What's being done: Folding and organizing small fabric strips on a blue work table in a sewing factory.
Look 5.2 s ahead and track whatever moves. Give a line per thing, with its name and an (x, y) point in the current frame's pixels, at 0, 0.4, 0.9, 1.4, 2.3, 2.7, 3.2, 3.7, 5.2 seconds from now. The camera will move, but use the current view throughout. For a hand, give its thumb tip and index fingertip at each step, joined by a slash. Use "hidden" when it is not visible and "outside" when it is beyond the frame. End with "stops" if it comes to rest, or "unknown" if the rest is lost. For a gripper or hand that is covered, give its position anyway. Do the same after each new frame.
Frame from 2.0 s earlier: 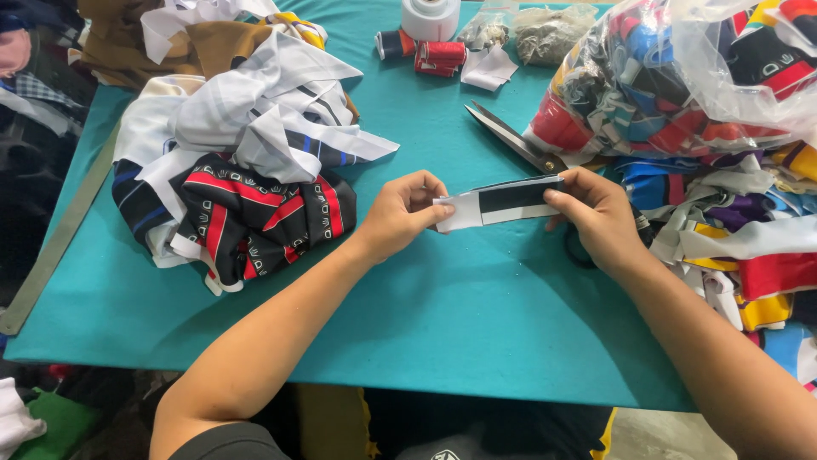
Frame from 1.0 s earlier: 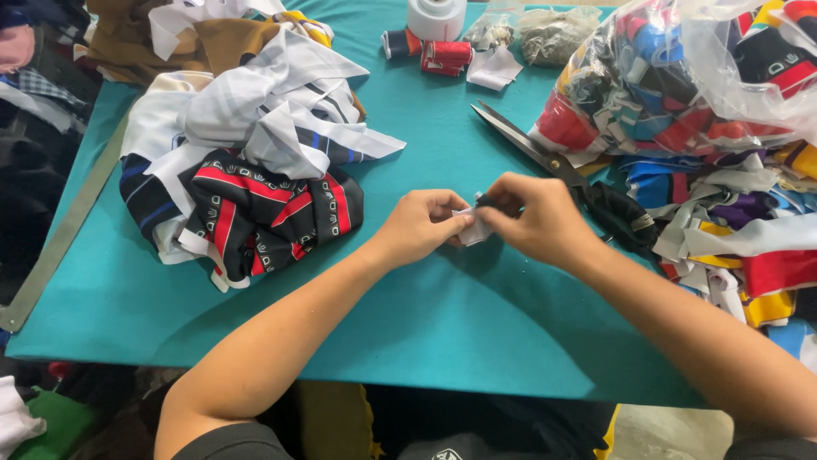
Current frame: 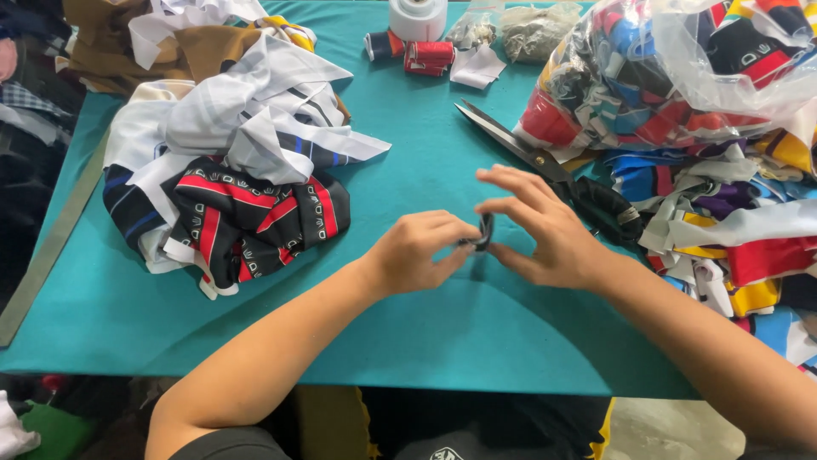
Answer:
black and white fabric strip: (481, 234) (483, 233) (485, 235) (491, 236) (506, 249) (509, 255) (498, 245) (488, 238) (487, 266)
left hand: (469, 241)/(482, 240) (472, 239)/(478, 224) (467, 234)/(473, 230) (472, 244)/(475, 236) (497, 262)/(498, 236) (494, 249)/(500, 247) (490, 252)/(502, 228) (478, 242)/(495, 227) (478, 256)/(488, 251)
right hand: (488, 241)/(476, 213) (496, 240)/(487, 232) (500, 238)/(491, 229) (503, 232)/(504, 224) (512, 247)/(497, 247) (494, 255)/(486, 250) (499, 251)/(493, 244) (499, 248)/(493, 244) (487, 271)/(474, 249)

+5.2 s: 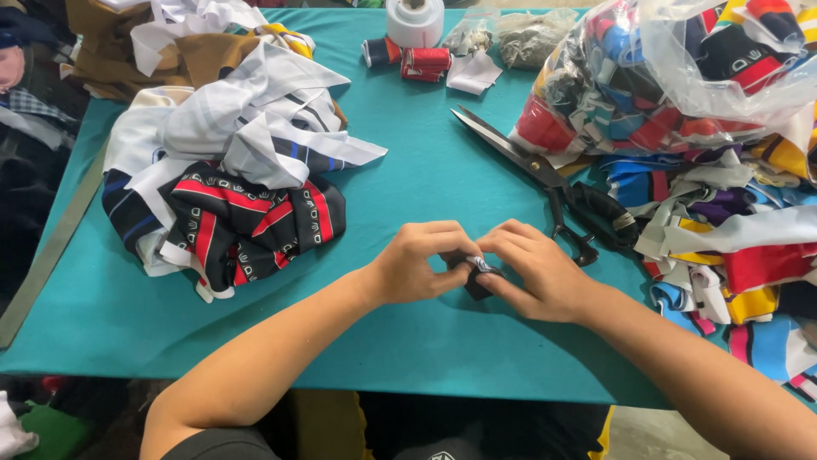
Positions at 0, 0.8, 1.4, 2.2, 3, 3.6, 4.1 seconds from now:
black and white fabric strip: (477, 272) (482, 247) (478, 258) (478, 264) (478, 260) (478, 249) (479, 249)
left hand: (469, 262)/(478, 257) (473, 253)/(468, 240) (474, 261)/(471, 249) (467, 253)/(477, 246) (470, 256)/(468, 251) (471, 261)/(467, 245) (475, 260)/(473, 242)
right hand: (478, 277)/(465, 255) (485, 248)/(474, 249) (481, 257)/(471, 252) (489, 255)/(476, 247) (491, 256)/(474, 241) (485, 260)/(478, 243) (483, 259)/(472, 248)

